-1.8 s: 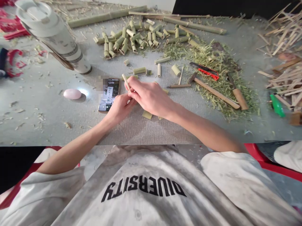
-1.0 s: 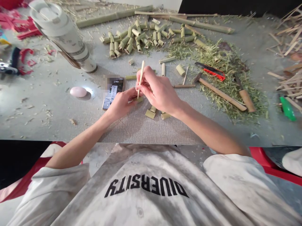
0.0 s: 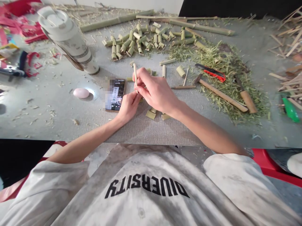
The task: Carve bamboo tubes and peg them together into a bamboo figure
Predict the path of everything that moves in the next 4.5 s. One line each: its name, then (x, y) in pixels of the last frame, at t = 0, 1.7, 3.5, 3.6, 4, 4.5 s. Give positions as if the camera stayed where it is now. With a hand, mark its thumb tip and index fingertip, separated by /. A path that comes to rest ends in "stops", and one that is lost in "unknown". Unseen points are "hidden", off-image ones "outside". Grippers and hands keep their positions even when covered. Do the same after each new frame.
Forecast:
thin pale bamboo stick: (135, 77) (132, 74) (136, 75) (137, 77) (136, 76) (145, 84)
wooden-handled hammer: (219, 94) hidden hidden (194, 37) (219, 86) (214, 89)
left hand: (142, 92)/(137, 102) (142, 88)/(146, 96) (143, 90)/(147, 98) (144, 93)/(148, 97) (140, 104)/(144, 96) unknown

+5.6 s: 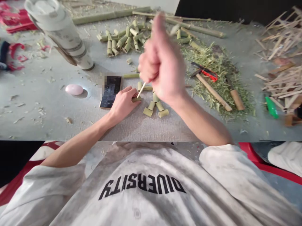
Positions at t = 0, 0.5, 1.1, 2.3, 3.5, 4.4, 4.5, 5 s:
thin pale bamboo stick: (143, 86) (186, 78) (204, 74) stops
short bamboo tube with a side hole: (136, 99) (137, 92) (142, 81) (145, 86) (140, 88) (141, 85) (139, 89) (140, 92)
red and black utility knife: (206, 72) (206, 72) (208, 62) (154, 97) (152, 97) (162, 109) (164, 110) (165, 112)
left hand: (138, 100)/(138, 99) (141, 94)/(141, 92) (143, 76)/(149, 73) (148, 85)/(143, 89) (144, 91)/(137, 87) (148, 89)/(137, 87) (148, 98)/(136, 88) (148, 101)/(142, 87)
right hand: outside/(163, 63) (204, 61)/(201, 64) (205, 63)/(203, 63) (160, 95)/(154, 98) (153, 94)/(150, 98) (154, 91)/(148, 96) (152, 94)/(151, 98) (152, 95)/(152, 99)

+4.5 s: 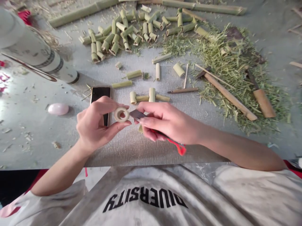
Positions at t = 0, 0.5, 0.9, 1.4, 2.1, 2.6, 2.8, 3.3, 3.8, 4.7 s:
short bamboo tube with a side hole: (122, 115) (123, 120) (125, 111) (124, 111) (126, 112) (126, 111) (126, 117) (124, 112) (125, 117) (124, 125)
red and black utility knife: hidden hidden hidden hidden (143, 117) (143, 115) hidden (136, 118) hidden hidden
left hand: (134, 127)/(119, 113) (135, 130)/(125, 113) (131, 114)/(133, 111) (129, 112)/(132, 113) (131, 114)/(132, 109) (132, 112)/(134, 113) (132, 120)/(130, 106) (132, 117)/(130, 106) (123, 115)/(135, 117) (119, 123)/(135, 122)
right hand: (138, 121)/(138, 126) (139, 124)/(139, 129) (147, 112)/(138, 116) (146, 110)/(138, 117) (146, 114)/(140, 120) (146, 112)/(138, 115) (139, 120)/(139, 125) (144, 118)/(139, 123) (145, 119)/(144, 129) unknown

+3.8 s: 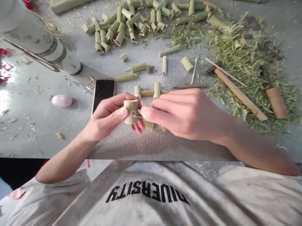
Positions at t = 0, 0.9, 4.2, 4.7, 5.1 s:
short bamboo tube with a side hole: (131, 112) (131, 119) (127, 99) stops
red and black utility knife: (141, 117) hidden (245, 65) stops
left hand: (129, 109)/(141, 112) (125, 117)/(142, 117) (126, 92)/(134, 95) stops

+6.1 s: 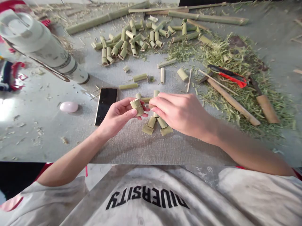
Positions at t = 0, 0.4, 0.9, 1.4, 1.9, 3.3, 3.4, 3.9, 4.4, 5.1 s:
short bamboo tube with a side hole: (137, 107) (136, 108) (134, 107) (136, 109) (140, 119) (134, 109) (134, 108) (135, 112) (137, 114) (132, 115)
slim wooden-handled carving tool: (153, 106) (152, 108) (151, 110) (155, 115) (156, 124) (151, 110) (150, 110) (151, 113) (162, 117) hidden
left hand: (139, 109)/(143, 104) (139, 111)/(142, 105) (138, 114)/(138, 104) (143, 116)/(142, 108) (142, 127)/(148, 117) (139, 108)/(136, 109) (139, 107)/(137, 110) (138, 111)/(141, 113) (143, 120)/(144, 109) (132, 122)/(135, 112)
right hand: (153, 107)/(153, 108) (153, 108)/(154, 111) (149, 112)/(146, 115) (152, 115)/(158, 124) (148, 123)/(155, 132) (155, 110)/(150, 112) (155, 109)/(149, 111) (153, 110)/(148, 117) (151, 117)/(155, 124) (166, 86)/(173, 107)

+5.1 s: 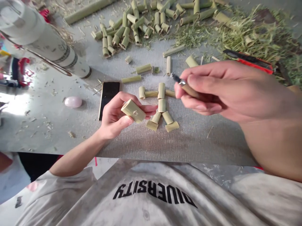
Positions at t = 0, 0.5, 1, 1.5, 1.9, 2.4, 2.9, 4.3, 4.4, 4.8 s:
short bamboo tube with a side hole: (134, 111) (134, 120) (134, 114) (138, 112) (138, 108) (137, 109) (138, 107) (137, 111) (136, 111) (134, 112)
slim wooden-handled carving tool: (193, 90) (193, 80) (167, 109) (157, 113) (155, 110) (163, 113) (154, 108) (154, 115) (154, 116) (152, 119)
left hand: (134, 119)/(137, 107) (136, 130)/(137, 118) (139, 126)/(139, 113) (143, 121)/(142, 111) (143, 116)/(144, 105) (144, 116)/(142, 103) (139, 107)/(145, 109) (142, 120)/(144, 107) (141, 121)/(144, 107) (140, 121)/(142, 106)
right hand: (173, 77)/(181, 101) (186, 69)/(184, 91) (167, 109)/(167, 117) (160, 111)/(158, 116) (158, 112)/(155, 118) (147, 114)/(157, 126) (156, 111)/(155, 113) (150, 117)/(160, 128) (148, 117)/(160, 130) (143, 117)/(153, 133)

